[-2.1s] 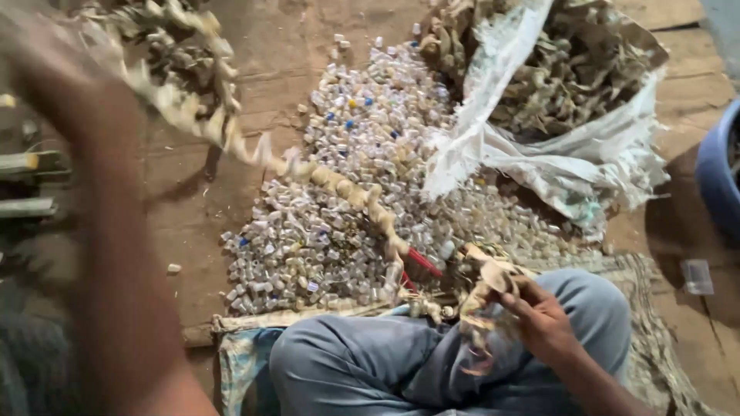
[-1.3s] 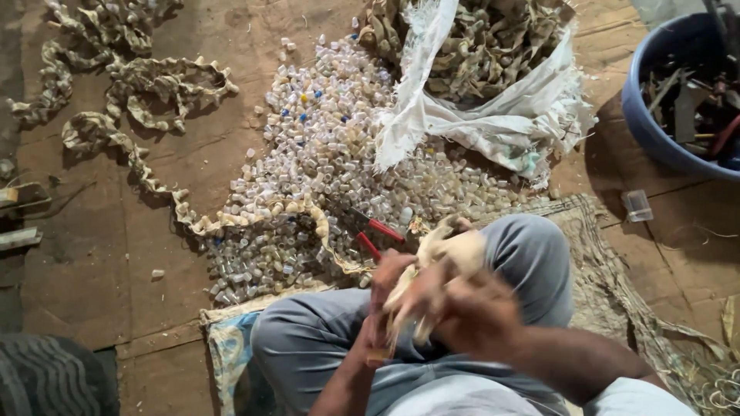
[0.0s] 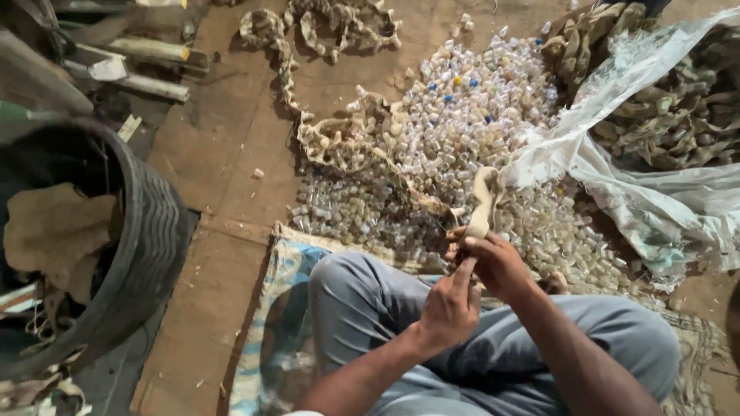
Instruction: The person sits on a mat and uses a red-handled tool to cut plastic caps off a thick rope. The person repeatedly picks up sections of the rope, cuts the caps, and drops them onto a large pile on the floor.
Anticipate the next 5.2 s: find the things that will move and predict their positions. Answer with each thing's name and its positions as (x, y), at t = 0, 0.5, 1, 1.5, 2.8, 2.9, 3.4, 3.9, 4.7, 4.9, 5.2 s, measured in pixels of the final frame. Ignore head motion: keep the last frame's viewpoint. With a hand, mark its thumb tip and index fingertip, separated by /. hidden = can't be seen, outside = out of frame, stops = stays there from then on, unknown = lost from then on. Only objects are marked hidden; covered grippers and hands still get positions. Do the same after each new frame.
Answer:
long beige fabric rope with plastic caps: (376, 159) (387, 187) (385, 161) (370, 163) (428, 167) (421, 166) (411, 189) (425, 209) (417, 199) (422, 189) (419, 180)
left hand: (470, 283)/(468, 260) (368, 190)/(397, 193) (358, 158)/(354, 171) (326, 128)/(332, 128) (437, 209)/(463, 219) (433, 208)/(452, 212) (434, 220)/(440, 221) (448, 259)/(458, 243) (445, 265)/(448, 241) (454, 257)/(450, 237) (447, 243)/(444, 229)
right hand: (471, 244)/(460, 234) (590, 258)/(572, 257) (671, 267)/(652, 260) (680, 249)/(662, 238) (465, 256)/(453, 246) (455, 271)/(448, 260) (470, 272)/(478, 251) (470, 270)/(462, 276) (461, 254)/(459, 248) (467, 238)/(462, 259) (455, 233)/(451, 243)

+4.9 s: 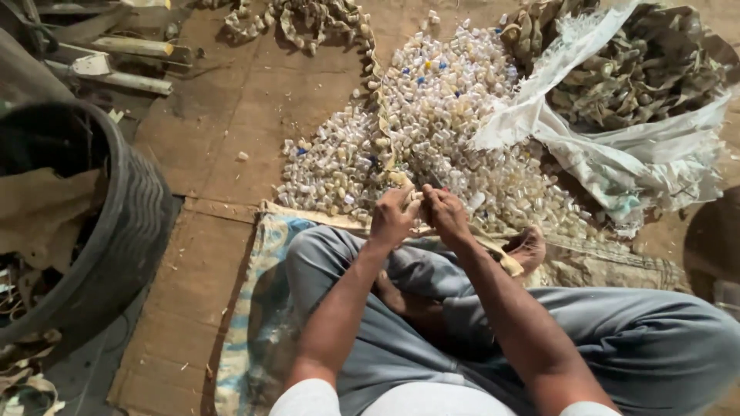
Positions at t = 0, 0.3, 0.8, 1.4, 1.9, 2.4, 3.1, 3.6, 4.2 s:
long beige fabric rope with plastic caps: (385, 144) (382, 139) (379, 134) (386, 125) (390, 131) (389, 127) (380, 121) stops
left hand: (415, 204)/(411, 187) (409, 194)/(406, 183) (404, 186)/(405, 175) (406, 178)/(399, 177) (406, 177)/(407, 181) (404, 174)/(404, 176) stops
right hand: (426, 187)/(423, 208) (416, 184)/(413, 196) (436, 180)/(430, 170) (427, 176)/(421, 176) (420, 179)/(421, 174) (444, 164)/(445, 154) (414, 175)/(411, 172) (413, 180)/(414, 183) (420, 157)/(426, 142)

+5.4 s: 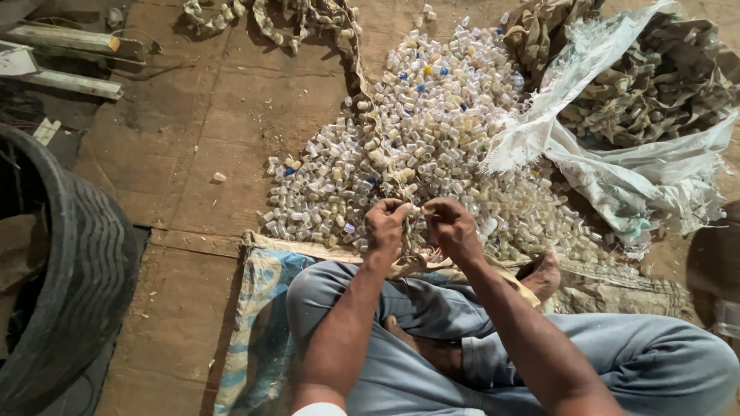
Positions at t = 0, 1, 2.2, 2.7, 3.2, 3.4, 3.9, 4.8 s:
right hand: (432, 217)/(428, 208) (423, 209)/(421, 205) (453, 189)/(459, 183) (425, 189)/(420, 197) (425, 203)/(430, 194) (423, 203)/(422, 197) (456, 194)/(456, 175) (421, 204)/(420, 197)

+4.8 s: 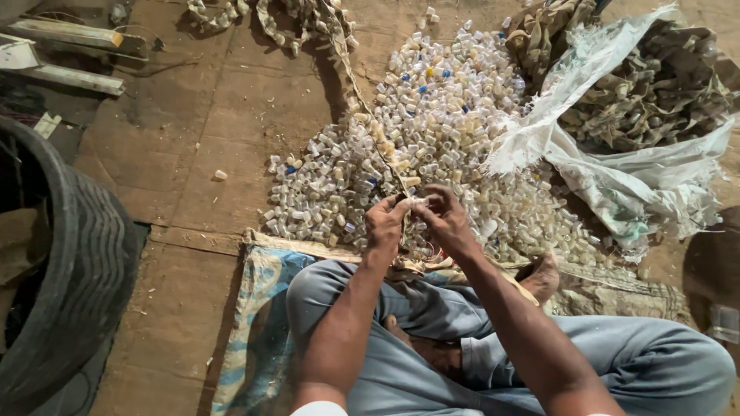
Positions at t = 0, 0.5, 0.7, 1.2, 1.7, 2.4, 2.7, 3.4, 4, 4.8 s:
long beige fabric rope with plastic caps: (383, 144) (386, 142) (385, 142) (382, 143) (382, 143) (385, 143) (377, 144) (359, 144) stops
right hand: (424, 206)/(423, 200) (432, 202)/(429, 194) (442, 190)/(451, 175) (425, 205)/(422, 201) (427, 204)/(426, 198) (425, 191)/(422, 189) (423, 206)/(423, 198) (422, 205)/(423, 197) (446, 193)/(443, 171) (421, 201)/(420, 195)

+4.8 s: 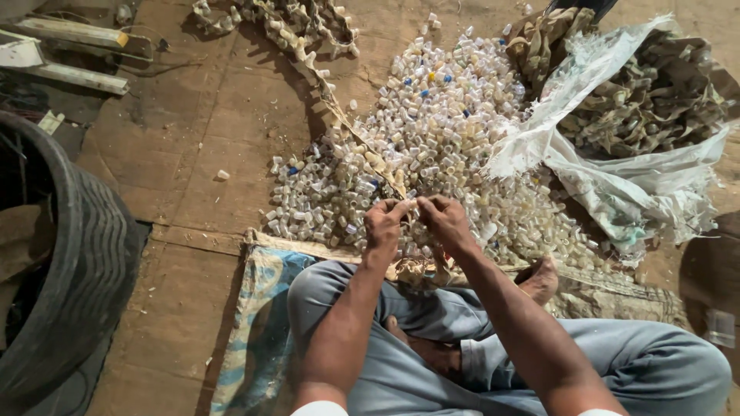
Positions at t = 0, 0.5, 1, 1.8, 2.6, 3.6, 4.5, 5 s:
right hand: (421, 204)/(420, 199) (448, 197)/(448, 184) (429, 191)/(422, 194) (431, 208)/(426, 202) (419, 202)/(412, 201) (436, 203)/(436, 190) (428, 200)/(422, 206) (428, 199)/(424, 197)

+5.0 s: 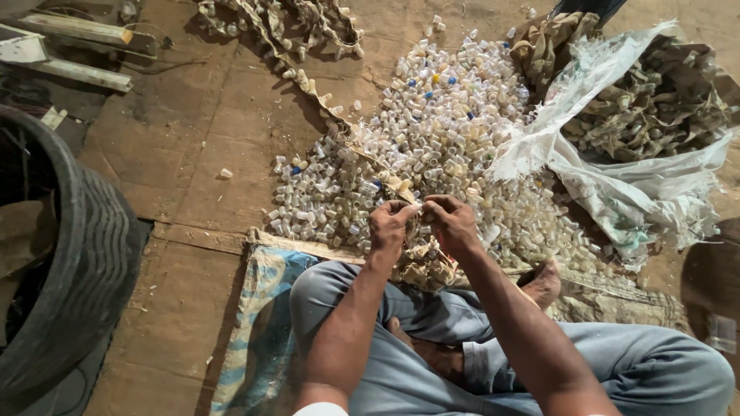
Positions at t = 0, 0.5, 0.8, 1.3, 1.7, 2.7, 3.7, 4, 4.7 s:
right hand: (429, 199)/(425, 197) (422, 189)/(421, 193) (419, 202)/(416, 202) (425, 205)/(422, 201) (444, 189)/(448, 176) (421, 199)/(415, 204) (452, 202)/(441, 192) (424, 188)/(424, 184) (424, 206)/(422, 207)

